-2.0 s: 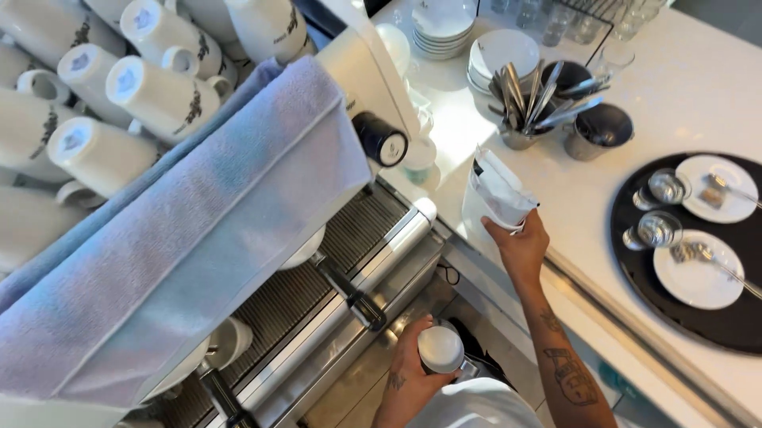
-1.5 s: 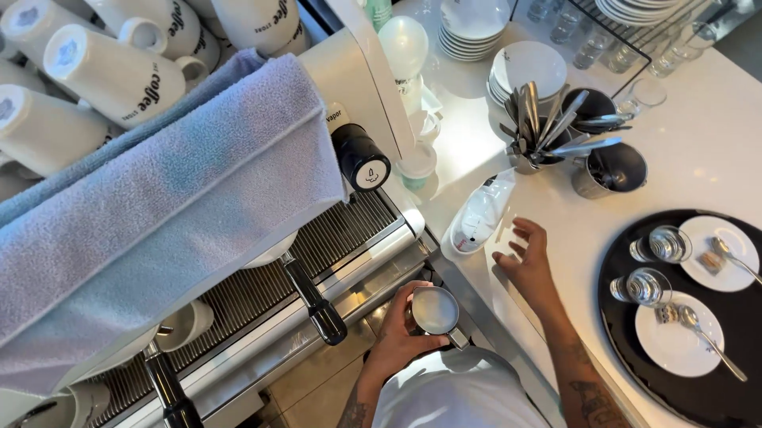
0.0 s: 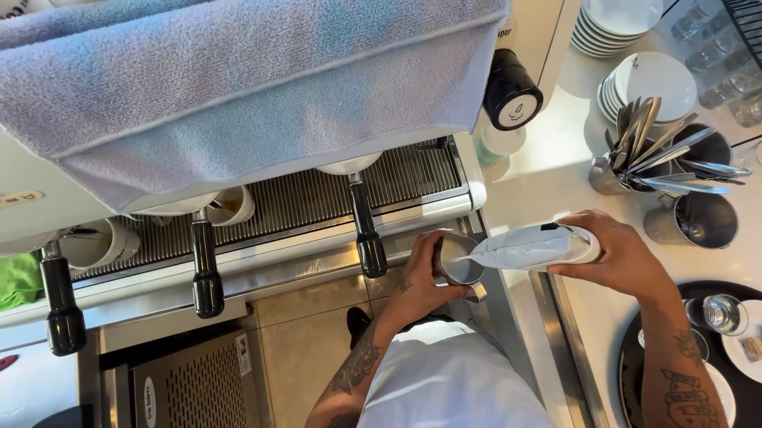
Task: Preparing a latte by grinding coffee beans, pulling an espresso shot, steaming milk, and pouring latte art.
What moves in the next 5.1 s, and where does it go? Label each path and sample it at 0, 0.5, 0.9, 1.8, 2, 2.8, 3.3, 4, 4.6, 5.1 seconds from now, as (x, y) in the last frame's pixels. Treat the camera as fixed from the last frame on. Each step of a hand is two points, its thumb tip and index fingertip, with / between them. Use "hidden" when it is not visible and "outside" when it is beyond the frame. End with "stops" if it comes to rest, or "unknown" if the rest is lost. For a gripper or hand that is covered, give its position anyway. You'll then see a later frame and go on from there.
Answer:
white milk pouch: (536, 247) (532, 252) (527, 256) (544, 255) (545, 253) (551, 242) (574, 223) (545, 216) hidden hidden
steel milk pitcher: (460, 259) (453, 262) (454, 263) (458, 266) (460, 266) (475, 258) (498, 255) (298, 395) outside outside
left hand: (471, 291)/(451, 233) (465, 294)/(444, 237) (468, 292)/(440, 239) (474, 297)/(444, 242) (476, 296)/(446, 241) (492, 293)/(464, 230) (510, 291)/(493, 225) outside/(281, 357) outside outside
right hand: (555, 274)/(559, 224) (553, 272)/(560, 232) (547, 268)/(560, 233) (565, 257)/(557, 239) (561, 257)/(561, 238) (570, 264)/(578, 217) (563, 247)/(573, 211) (577, 273)/(590, 269) (195, 249)/(222, 195) (186, 245)/(220, 201)

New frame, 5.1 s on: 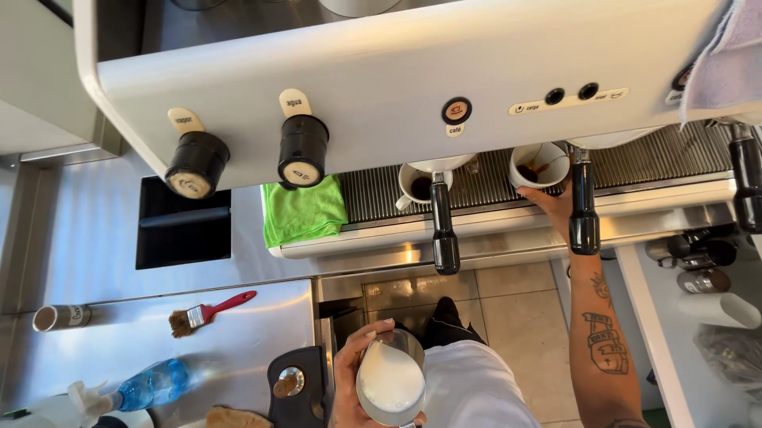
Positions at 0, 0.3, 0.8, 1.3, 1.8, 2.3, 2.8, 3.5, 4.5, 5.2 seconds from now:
steel milk pitcher: (391, 377) (396, 352) (359, 331) (285, 321) (256, 323) (234, 342) (241, 336) (262, 314) (266, 298) (299, 296)
white coffee mug: (423, 184) (423, 184) (419, 185) (407, 188) (394, 195) stops
green cloth: (302, 212) (302, 212) (302, 212) (302, 212) (302, 212) (293, 216) (340, 193) hidden (223, 218) (223, 218)
steel steam wand with black grip: (296, 182) (296, 182) (296, 182) (296, 182) (296, 182) (296, 182) (296, 182) (296, 182) (296, 182) (276, 235)
left hand: (420, 419)/(372, 335) (426, 386)/(375, 311) (388, 359)/(336, 296) (308, 351)/(270, 290) (273, 358)/(244, 289) (260, 381)/(224, 310) (273, 370)/(226, 303) (286, 342)/(252, 285) (293, 334)/(257, 272) (317, 327)/(294, 272)
right hand: (522, 187)/(556, 149) (521, 188)/(555, 148) (425, 222)/(453, 169) (401, 207)/(435, 159) (419, 224)/(442, 205) (309, 218)/(294, 205) (296, 210)/(297, 185) (194, 220)/(122, 166) (247, 224)/(248, 210) (245, 256)/(255, 254)

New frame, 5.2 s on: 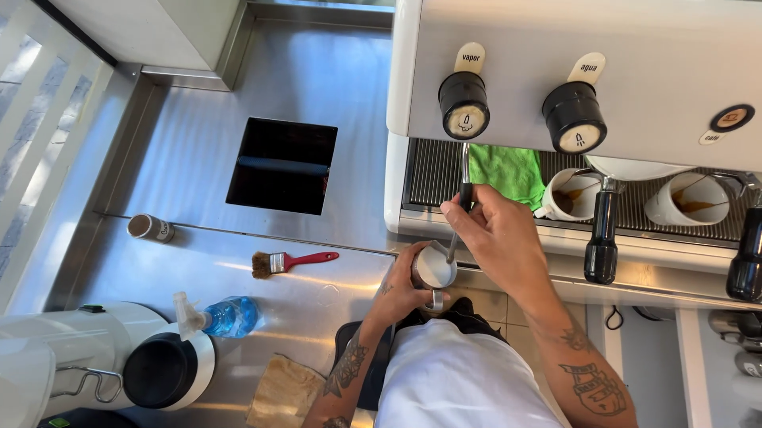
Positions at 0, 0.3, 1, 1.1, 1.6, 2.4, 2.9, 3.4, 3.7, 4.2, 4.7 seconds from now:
steel milk pitcher: (435, 267) (445, 270) (444, 269) (445, 269) (445, 269) (446, 269) stops
left hand: (453, 302)/(430, 244) (458, 302)/(442, 241) (452, 299)/(445, 235) (452, 299)/(445, 235) (452, 298)/(445, 235) (452, 299)/(447, 236) (456, 299)/(453, 238) stops
right hand: (451, 211)/(455, 212) (417, 144)/(490, 87) (478, 155)/(448, 103) (438, 140)/(457, 57) (451, 135)/(469, 64) (497, 131)/(457, 105) (461, 296)/(453, 237) (464, 293)/(455, 244) stops

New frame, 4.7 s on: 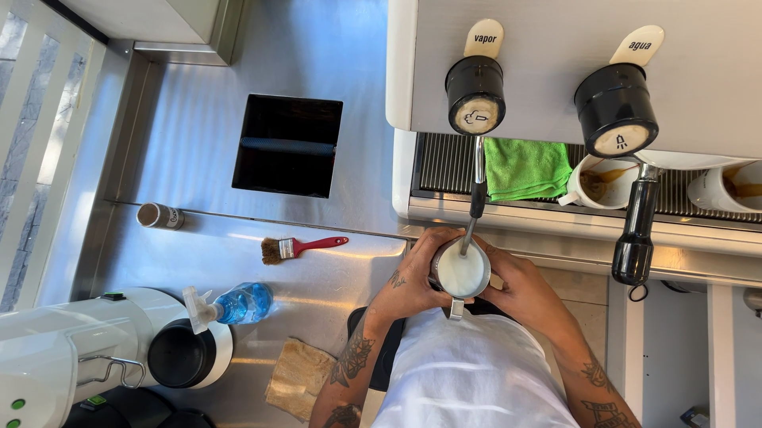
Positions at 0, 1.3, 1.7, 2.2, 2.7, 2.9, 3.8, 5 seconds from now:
left hand: (463, 300)/(463, 234) (459, 303)/(458, 236) (460, 303)/(458, 234) (462, 304)/(457, 235) (461, 301)/(456, 234) (447, 299)/(457, 234) (453, 301)/(456, 234) (446, 301)/(457, 233)
right hand: (476, 288)/(466, 240) (513, 250)/(500, 211) (488, 127)/(438, 103) (454, 128)/(460, 96) (480, 134)/(444, 92) (458, 133)/(445, 96) (481, 117)/(442, 96) (477, 126)/(444, 105)

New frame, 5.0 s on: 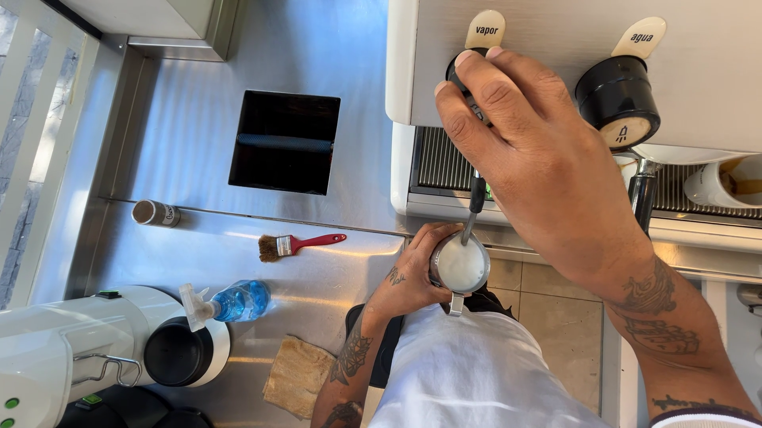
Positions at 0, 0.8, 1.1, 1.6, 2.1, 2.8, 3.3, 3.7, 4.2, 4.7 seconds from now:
steel milk pitcher: (458, 264) (460, 265) (461, 265) (461, 266) (461, 266) (462, 265) (465, 264) (456, 261) (393, 293) (385, 304)
green cloth: (529, 164) (529, 164) (529, 164) (529, 164) (529, 164) (529, 164) (529, 164) (520, 159) (453, 247) (451, 238)
left hand: (448, 295)/(459, 227) (447, 295)/(460, 227) (463, 295)/(461, 228) (448, 295)/(462, 228) (452, 294)/(463, 228) (462, 295)/(463, 229) (477, 308)/(462, 228) (474, 303)/(451, 232) (422, 326)/(383, 261) (420, 345)/(370, 266)
right hand: (484, 114)/(452, 93) (485, 118)/(450, 98) (483, 120)/(449, 98) (483, 120)/(451, 97) (493, 128)/(452, 97) (418, 86)/(474, 50) (522, 183)/(518, 154) (500, 163)/(504, 161) (472, 244)/(456, 230) (463, 246)/(457, 222)

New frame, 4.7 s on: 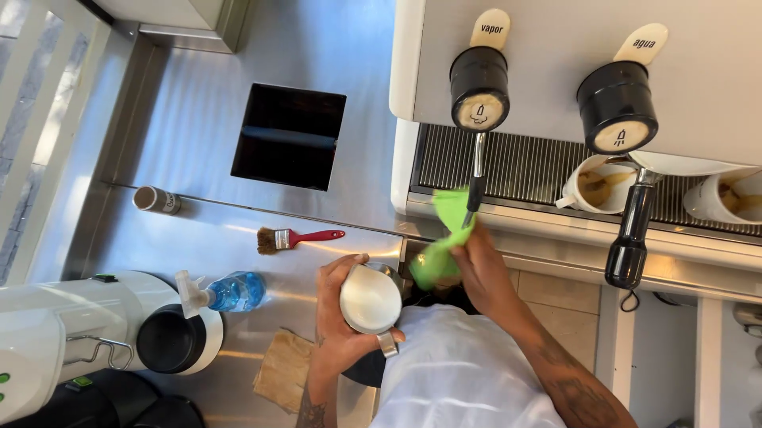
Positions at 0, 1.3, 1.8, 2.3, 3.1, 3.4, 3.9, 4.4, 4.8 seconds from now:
steel milk pitcher: (371, 298) outside outside outside outside outside outside outside outside
green cloth: (443, 238) (453, 171) stops
steel steam wand with black grip: (475, 191) (481, 147) stops
left hand: (404, 340)/(360, 261) outside outside outside outside outside (621, 365)/(602, 378) outside/(746, 367) outside
right hand: (455, 247)/(451, 222) outside outside outside outside outside outside outside outside

